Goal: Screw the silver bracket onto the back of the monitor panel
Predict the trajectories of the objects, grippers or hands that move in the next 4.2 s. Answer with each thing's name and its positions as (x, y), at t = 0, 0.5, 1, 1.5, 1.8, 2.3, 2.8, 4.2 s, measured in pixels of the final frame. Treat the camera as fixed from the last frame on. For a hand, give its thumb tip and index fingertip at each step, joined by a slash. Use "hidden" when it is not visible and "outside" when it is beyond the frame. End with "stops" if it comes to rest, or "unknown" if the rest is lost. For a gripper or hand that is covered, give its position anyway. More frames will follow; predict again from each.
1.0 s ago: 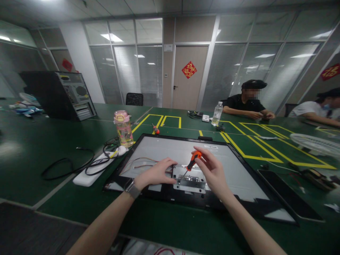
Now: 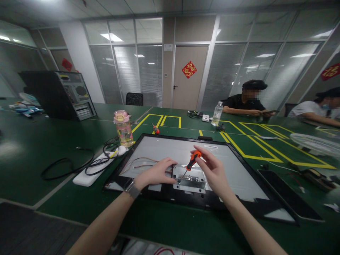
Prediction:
right hand: (197, 158)/(194, 148) (196, 161)/(193, 149) (198, 161)/(193, 149) (197, 160)/(192, 154) (198, 160)/(192, 153) (198, 160)/(193, 151) (197, 161)/(193, 156) (197, 162)/(191, 151)

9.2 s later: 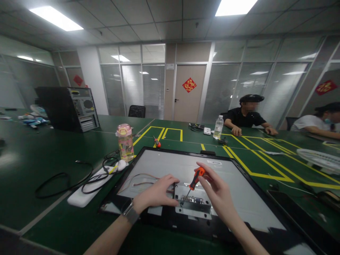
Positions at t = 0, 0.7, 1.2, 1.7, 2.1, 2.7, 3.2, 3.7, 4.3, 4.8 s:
orange and black screwdriver: (194, 182) (195, 182) (194, 182) (193, 185) (193, 184) (197, 188) (195, 184) (194, 182) (195, 186) (196, 186)
right hand: (200, 177)/(197, 165) (201, 177)/(198, 165) (201, 178)/(196, 164) (199, 180)/(195, 171) (200, 179)/(196, 170) (196, 184)/(199, 179) (200, 179)/(196, 168) (199, 181)/(195, 167) (202, 179)/(197, 174) (203, 178)/(198, 172)

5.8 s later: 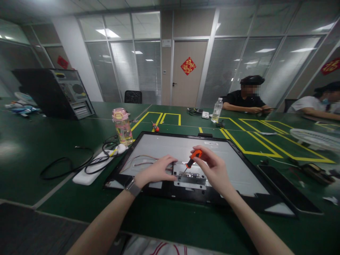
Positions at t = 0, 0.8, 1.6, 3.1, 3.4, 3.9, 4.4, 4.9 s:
orange and black screwdriver: (191, 161) (190, 161) (205, 156) (207, 162) stops
right hand: (195, 158)/(193, 150) (197, 158)/(193, 145) (205, 150)/(208, 138) (209, 155)/(207, 148) (215, 147)/(207, 147) (215, 146)/(215, 154) (215, 145)/(211, 150) (215, 145)/(210, 153)

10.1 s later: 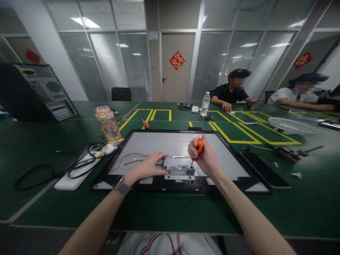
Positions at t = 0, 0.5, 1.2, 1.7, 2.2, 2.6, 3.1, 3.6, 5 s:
right hand: (207, 133)/(196, 147) (205, 134)/(199, 147) (206, 134)/(198, 147) (200, 138)/(195, 141) (188, 147)/(190, 140) (189, 145)/(186, 140) (193, 145)/(187, 138) (190, 146)/(188, 138) (195, 150)/(194, 144)

